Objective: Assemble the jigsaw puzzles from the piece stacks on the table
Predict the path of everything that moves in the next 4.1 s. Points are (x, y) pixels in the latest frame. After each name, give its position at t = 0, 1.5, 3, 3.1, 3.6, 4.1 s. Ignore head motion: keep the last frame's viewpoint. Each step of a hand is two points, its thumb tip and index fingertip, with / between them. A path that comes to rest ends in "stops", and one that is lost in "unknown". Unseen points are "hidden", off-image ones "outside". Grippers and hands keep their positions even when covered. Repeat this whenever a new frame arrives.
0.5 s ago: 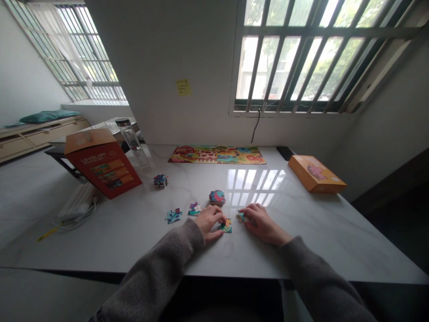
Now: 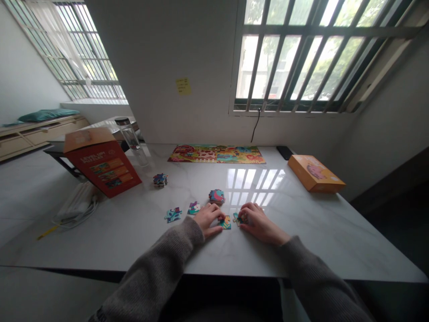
orange and green puzzle piece: (225, 223) (225, 222) (210, 220) stops
teal and yellow puzzle piece: (238, 218) (235, 220) (247, 211) (247, 211) hidden hidden
pink and teal puzzle piece: (217, 194) (217, 194) (227, 188) (235, 187) (236, 192) hidden
purple and red puzzle piece: hidden hidden (216, 194) (216, 194) (215, 194) (195, 189)
left hand: (221, 229)/(224, 219) (222, 228)/(229, 221) (205, 213)/(207, 213) (205, 212)/(207, 212) (214, 200)/(215, 195) (195, 193)/(194, 190)
right hand: (242, 225)/(240, 218) (236, 228)/(232, 217) (230, 192)/(230, 187) (236, 191)/(236, 187) (236, 193)/(235, 190) (220, 198)/(217, 192)

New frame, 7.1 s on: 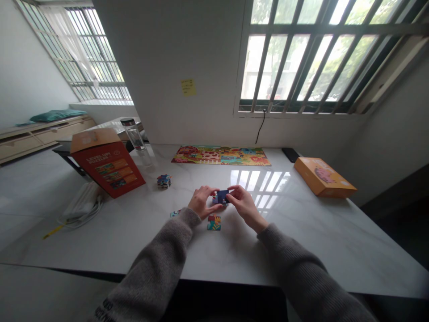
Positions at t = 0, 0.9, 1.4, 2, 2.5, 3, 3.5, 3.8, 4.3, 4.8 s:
dark blue puzzle piece: (222, 195) (198, 181) stops
left hand: (222, 205)/(220, 192) (197, 190)/(195, 186) (206, 197)/(207, 189) (208, 196)/(210, 190) (203, 203)/(206, 195) (207, 202)/(208, 194) (214, 207)/(216, 189) (206, 203)/(210, 188) (200, 204)/(201, 196) (199, 190)/(199, 188)
right hand: (226, 194)/(228, 190) (232, 196)/(228, 192) (224, 203)/(221, 196) (226, 201)/(223, 197) (224, 198)/(221, 192) (223, 199)/(222, 194) (250, 188)/(246, 185) (242, 193)/(241, 187) (240, 194)/(236, 188) (237, 194)/(232, 189)

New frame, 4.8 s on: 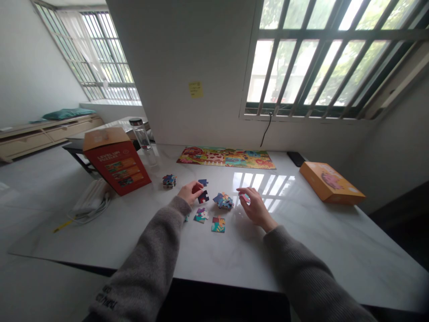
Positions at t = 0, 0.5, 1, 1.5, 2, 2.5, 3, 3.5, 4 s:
left hand: (203, 191)/(203, 189) (200, 203)/(197, 192) (200, 197)/(200, 190) (199, 196)/(200, 188) (199, 196)/(203, 190) (201, 196)/(206, 193) (201, 195)/(205, 191) (191, 193)/(198, 187) (195, 194)/(200, 189)
right hand: (242, 196)/(237, 191) (237, 189)/(232, 187) (212, 183)/(203, 182) (208, 188)/(201, 188) (206, 191)/(201, 190) (211, 189)/(202, 189) (211, 186)/(202, 186) (221, 203)/(214, 192) (223, 206)/(219, 195)

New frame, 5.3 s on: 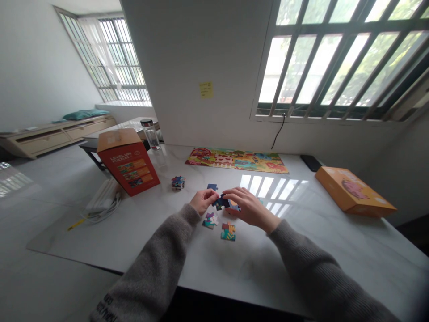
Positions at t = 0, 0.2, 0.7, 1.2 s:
navy and teal puzzle piece: (222, 202) (229, 198) (253, 218) (250, 218)
left hand: (221, 195)/(218, 199) (219, 191)/(219, 192) (219, 197)/(220, 195) (225, 211)/(229, 203)
right hand: (226, 209)/(221, 200) (236, 205)/(232, 195) (259, 224)/(256, 219) (255, 215)/(249, 212)

